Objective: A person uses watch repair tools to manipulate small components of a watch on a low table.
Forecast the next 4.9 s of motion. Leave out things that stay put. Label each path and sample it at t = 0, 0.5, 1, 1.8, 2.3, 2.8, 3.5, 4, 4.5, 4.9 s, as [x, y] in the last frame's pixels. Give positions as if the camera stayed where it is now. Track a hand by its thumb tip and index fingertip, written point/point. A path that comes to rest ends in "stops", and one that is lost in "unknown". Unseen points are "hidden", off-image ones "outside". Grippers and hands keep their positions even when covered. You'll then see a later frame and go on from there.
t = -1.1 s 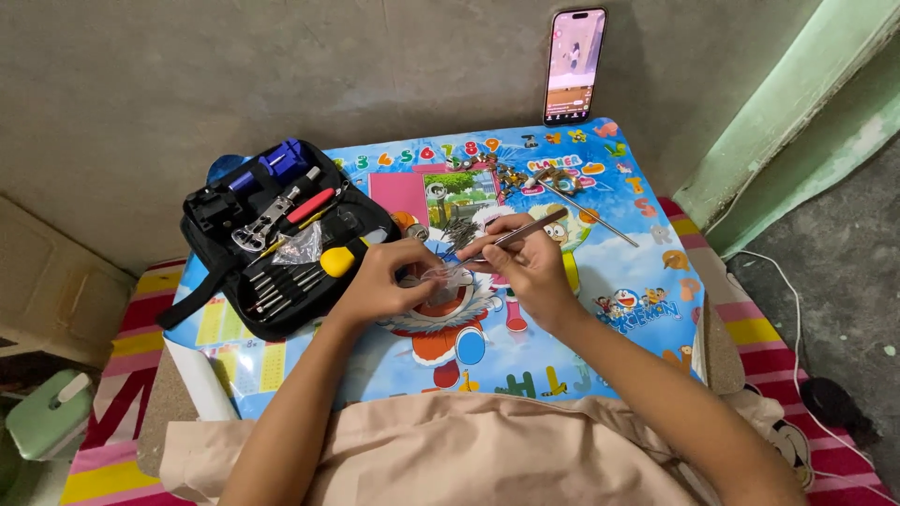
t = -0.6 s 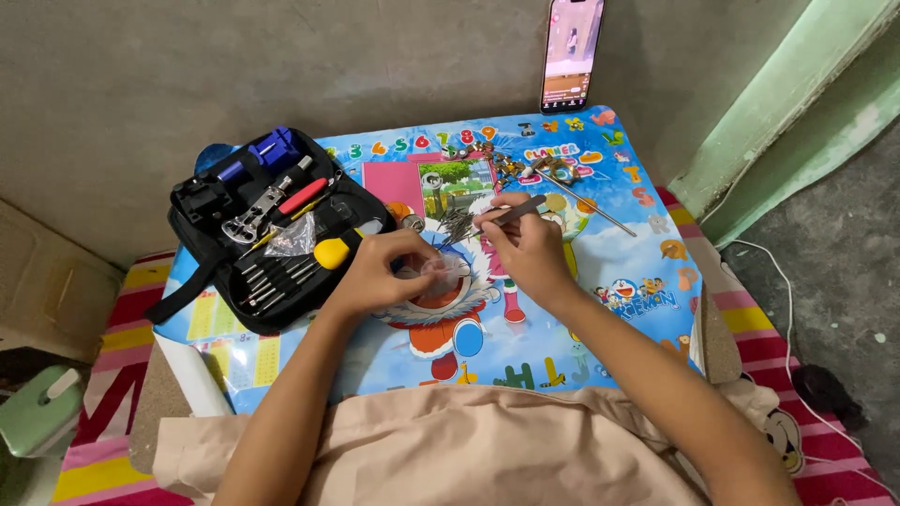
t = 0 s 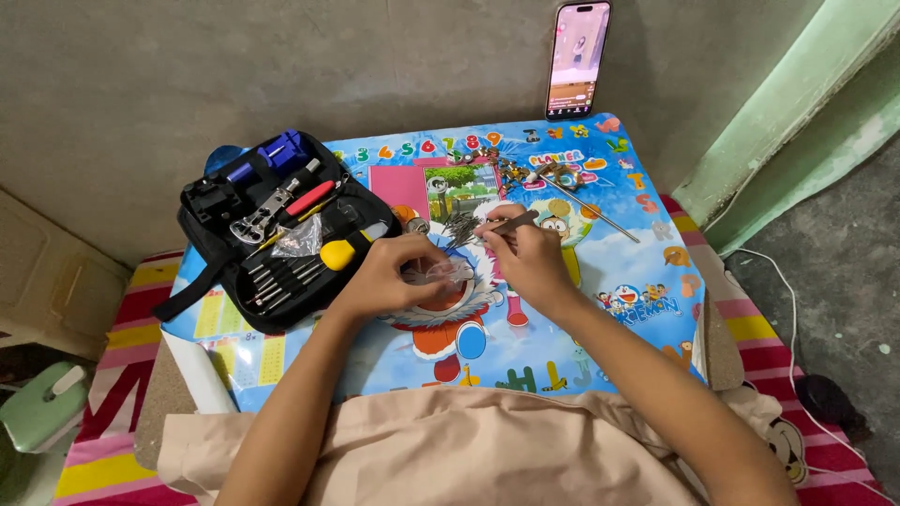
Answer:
metal tweezers: [502, 228] [524, 232] [512, 211] [509, 202] [518, 197] [522, 206] [508, 219] [516, 220] [524, 291] [515, 293]
right hand: [490, 233]/[491, 219] [492, 242]/[494, 228] [492, 220]/[495, 208] [493, 214]/[489, 200] [503, 203]/[499, 194] [495, 215]/[493, 204] [483, 238]/[476, 230] [484, 242]/[480, 234] [512, 324]/[496, 333] [506, 322]/[491, 331]

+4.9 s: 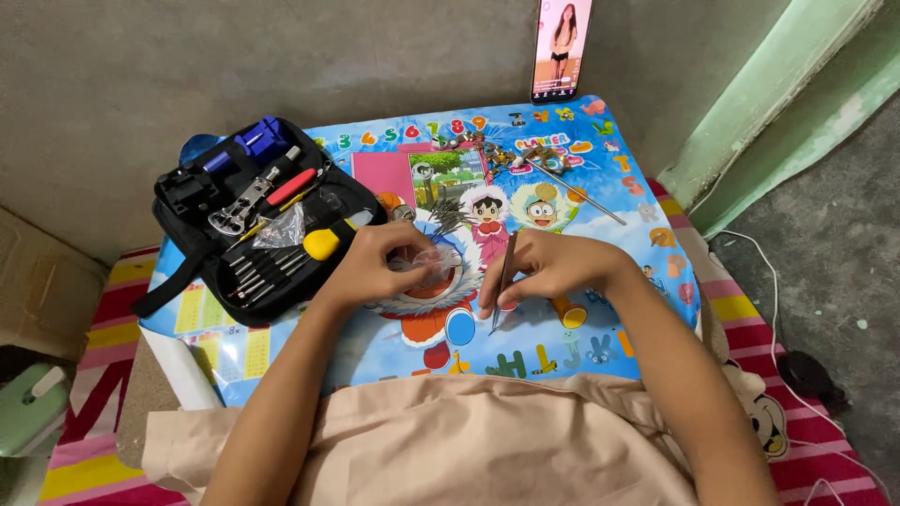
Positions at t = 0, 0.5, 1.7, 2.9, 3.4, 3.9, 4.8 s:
metal tweezers: [503, 278] [522, 235] [511, 199] [501, 211] [528, 188] [503, 206] [509, 197]
small clear plastic bag: [436, 260] [437, 260] [437, 260] [438, 261] [418, 235] [426, 244] [428, 250]
left hand: [433, 268]/[437, 255] [435, 270]/[439, 257] [432, 266]/[438, 257] [437, 257]/[440, 255] [425, 242]/[425, 226] [430, 253]/[431, 239] [431, 254]/[428, 247]
right hand: [495, 308]/[479, 317] [498, 267]/[481, 268] [489, 207]/[479, 198] [480, 225]/[470, 217] [505, 201]/[496, 189] [485, 216]/[474, 204] [490, 208]/[478, 199]

